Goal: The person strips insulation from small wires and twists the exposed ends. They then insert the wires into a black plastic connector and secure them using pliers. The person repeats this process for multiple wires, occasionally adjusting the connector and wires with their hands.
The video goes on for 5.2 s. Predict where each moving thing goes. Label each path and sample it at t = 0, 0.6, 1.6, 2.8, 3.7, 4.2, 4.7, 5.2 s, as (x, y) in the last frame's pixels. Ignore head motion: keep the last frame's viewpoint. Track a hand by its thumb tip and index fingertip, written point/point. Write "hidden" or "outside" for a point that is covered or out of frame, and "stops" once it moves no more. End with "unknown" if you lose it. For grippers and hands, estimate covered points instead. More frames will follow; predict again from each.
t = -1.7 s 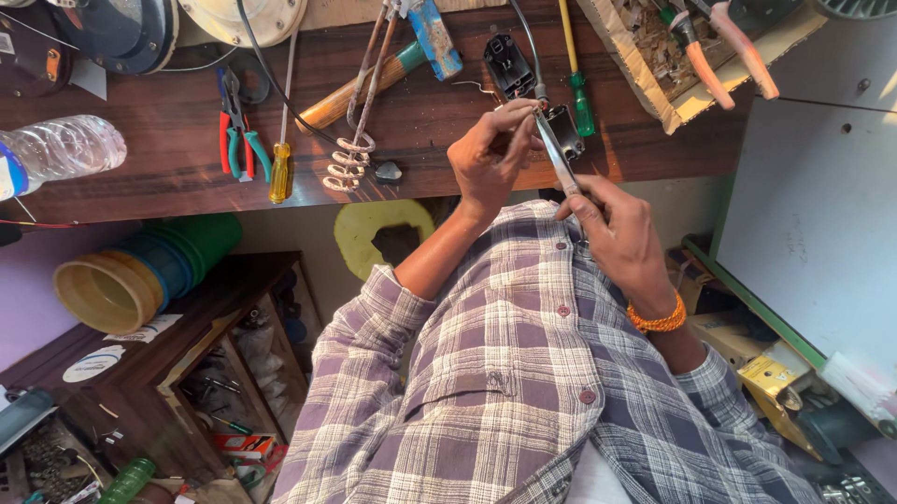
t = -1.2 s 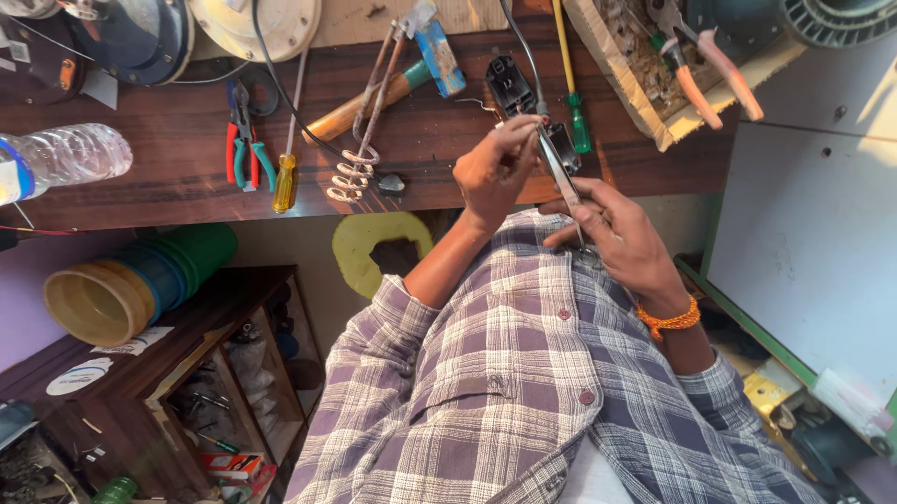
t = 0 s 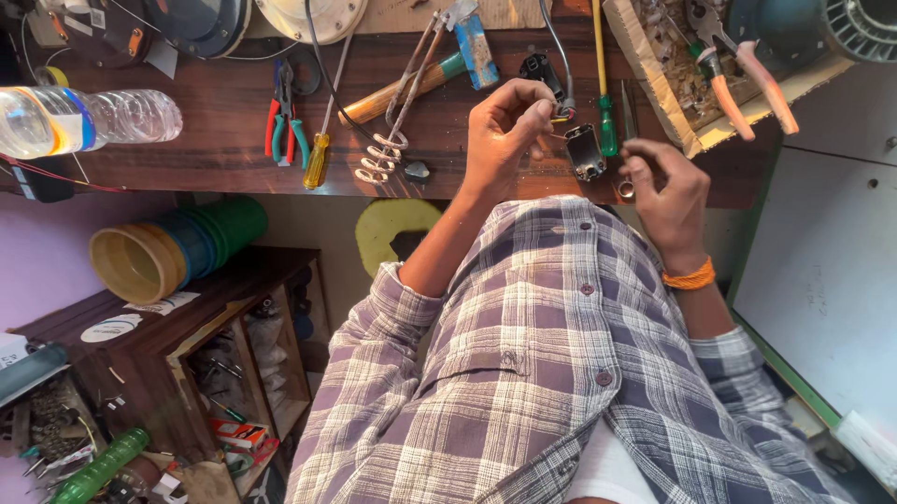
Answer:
coiled immersion heating element: (397, 119) (397, 119) (397, 119) (397, 119) (397, 119) (397, 119) (402, 129) (408, 143)
grey power cable with coloured wire ends: (568, 101) (601, 71) (600, 92) (575, 116) (534, 105) (559, 120) (545, 132) (519, 34)
left hand: (544, 106)/(551, 102) (544, 118)/(543, 115) (512, 167)/(522, 139) (517, 109)/(520, 106) (578, 138)/(586, 136) (493, 74)/(491, 75) unknown
right hand: (632, 161)/(632, 145) (561, 115)/(562, 108) (533, 154)/(535, 143) (619, 93)/(620, 89) (605, 120)/(612, 104) (601, 133)/(603, 122) (586, 176)/(580, 164) (571, 45)/(575, 34)

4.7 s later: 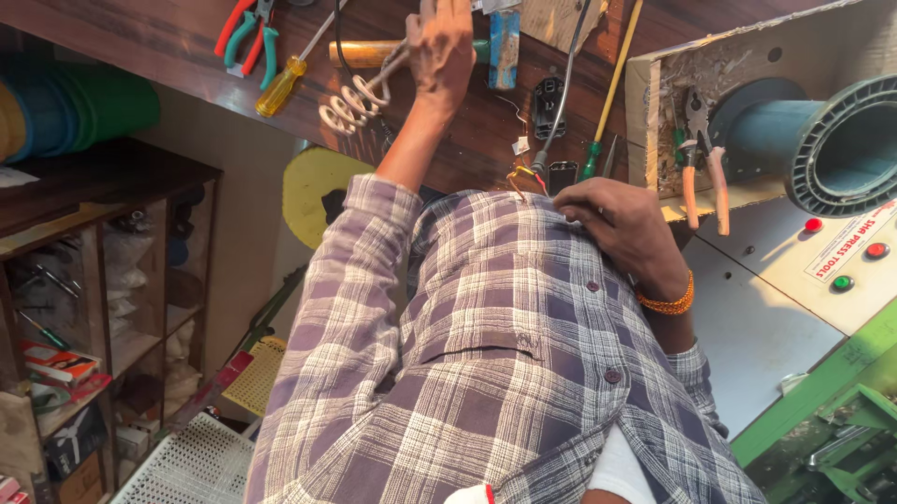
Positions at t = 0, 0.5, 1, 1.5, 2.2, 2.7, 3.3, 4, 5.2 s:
coiled immersion heating element: (404, 106) (422, 125) (450, 141) (459, 157) (377, 137) (379, 140) (388, 136) (493, 135) (424, 210)
grey power cable with coloured wire ends: (541, 157) (570, 61) (588, 57) (586, 90) (582, 78) (588, 97) (598, 77) (570, 126) (635, 22)
right hand: (562, 212)/(562, 199) (612, 95)/(622, 88) (610, 94)/(615, 85) (629, 95)/(631, 84) (612, 107)/(618, 103) (600, 105)/(605, 100) (600, 111)/(599, 108) (584, 95)/(577, 94) (563, 88)/(590, 89)

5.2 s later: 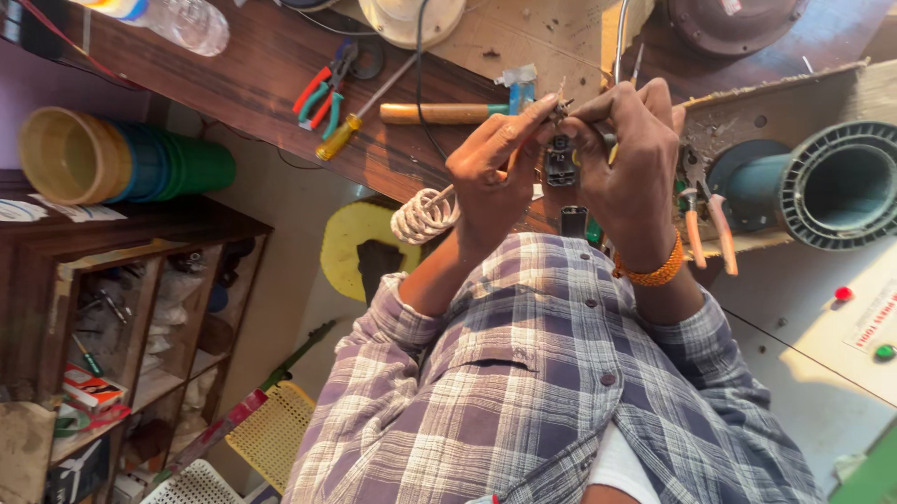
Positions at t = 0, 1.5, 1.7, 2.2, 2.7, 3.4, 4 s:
coiled immersion heating element: (443, 204) (469, 191) (560, 126) (471, 196) (567, 104) (546, 95) (459, 186)
grey power cable with coloured wire ends: (617, 70) (611, 151) (578, 164) (610, 152) (603, 81) (579, 115) (596, 129)
left hand: (548, 125)/(548, 91) (575, 145)/(581, 105) (557, 135)/(562, 101) (579, 138)/(586, 115) (563, 115)/(568, 92) (549, 105)/(548, 79) (567, 132)/(567, 106)
right hand: (563, 121)/(585, 122) (610, 106)/(606, 115) (583, 112)/(593, 122) (613, 127)/(624, 137) (582, 117)/(590, 102) (572, 119)/(569, 96) (596, 127)/(596, 126)

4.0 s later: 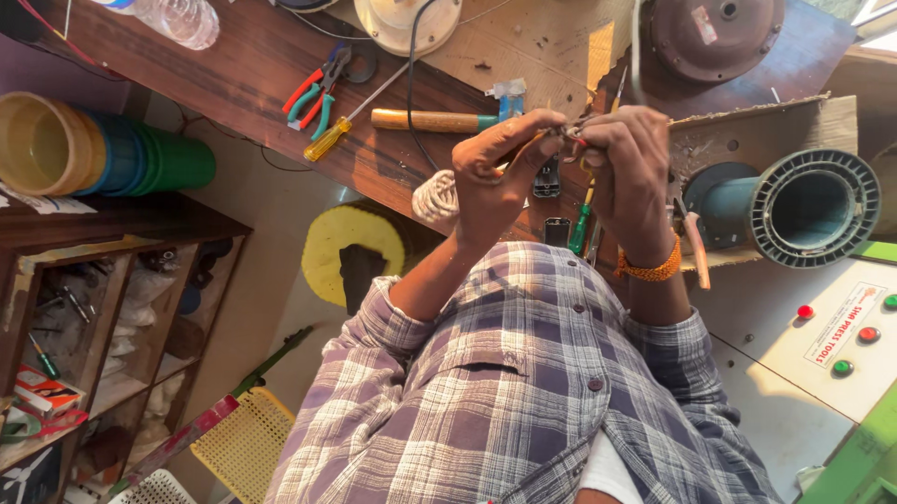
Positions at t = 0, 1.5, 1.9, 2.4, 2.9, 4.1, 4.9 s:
coiled immersion heating element: (448, 192) (454, 226) (456, 225) (549, 148) (546, 147) (553, 160) (532, 187)
grey power cable with coloured wire ends: (583, 143) (588, 169) (581, 164) (587, 156) (570, 177) (591, 158) (606, 76)
left hand: (555, 144)/(557, 119) (566, 167)/(572, 140) (555, 153)/(565, 132) (541, 152)/(553, 138) (538, 152)/(549, 136) (543, 148)/(551, 135) (501, 140)/(520, 123)
right hand: (583, 140)/(583, 140) (583, 148)/(597, 141) (580, 143)/(590, 129) (563, 164)/(580, 140) (566, 154)/(581, 158) (584, 166)/(583, 152) (533, 115)/(538, 112)

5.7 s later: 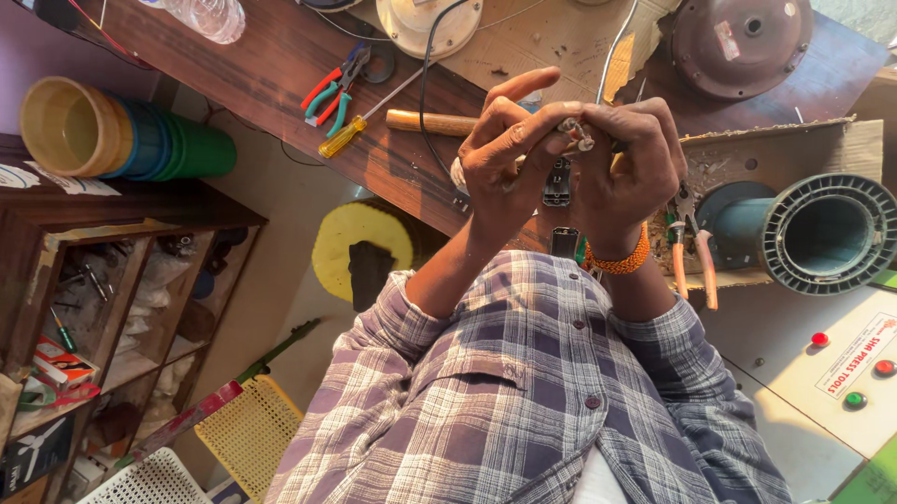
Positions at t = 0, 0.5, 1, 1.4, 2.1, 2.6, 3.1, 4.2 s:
coiled immersion heating element: (561, 140) (534, 144) (493, 171) (494, 170) (483, 155) (494, 166) (507, 156) (518, 152)
grey power cable with coloured wire ends: (601, 92) (599, 156) (540, 172) (576, 110) (567, 163) (624, 126) (632, 114) (626, 94)
left hand: (568, 134)/(572, 104) (542, 136)/(517, 112) (495, 144)/(488, 135) (486, 116)/(490, 94) (460, 121)/(461, 113) (493, 114)/(493, 118) (511, 130)/(509, 126) (524, 145)/(537, 142)
right hand: (593, 114)/(594, 111) (559, 129)/(570, 122) (506, 150)/(512, 142) (509, 107)/(510, 101) (489, 117)/(488, 112) (523, 118)/(530, 118) (544, 133)/(542, 130) (551, 137)/(556, 132)

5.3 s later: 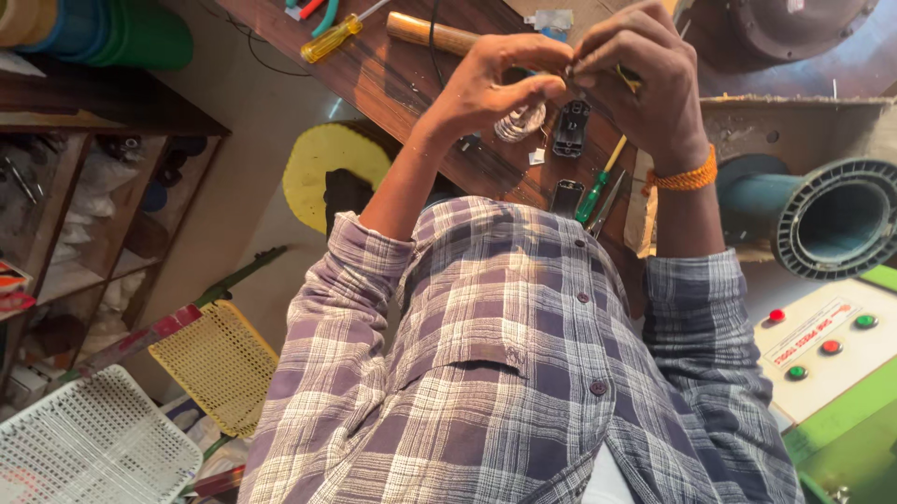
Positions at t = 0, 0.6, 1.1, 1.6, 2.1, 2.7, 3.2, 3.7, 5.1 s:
coiled immersion heating element: (524, 115) (526, 115) (505, 137) (506, 116) (533, 105) (527, 112) (530, 107) (535, 113) (547, 102)
grey power cable with coloured wire ends: (631, 84) (583, 104) (559, 87) (540, 105) (596, 70) (574, 94) (610, 68) (618, 82) (568, 134)
left hand: (558, 90)/(573, 63) (561, 81)/(585, 58) (540, 137)/(510, 112) (524, 73)/(498, 16) (540, 60)/(570, 54) (549, 85)/(547, 65) (557, 104)/(564, 60) (557, 71)/(570, 63) (560, 92)/(564, 79)
right hand: (579, 74)/(591, 73) (604, 70)/(593, 59) (511, 129)/(508, 107) (528, 110)/(542, 91) (552, 88)/(559, 67) (584, 94)/(584, 61) (588, 77)/(602, 61) (606, 95)/(609, 77) (577, 88)/(582, 94)

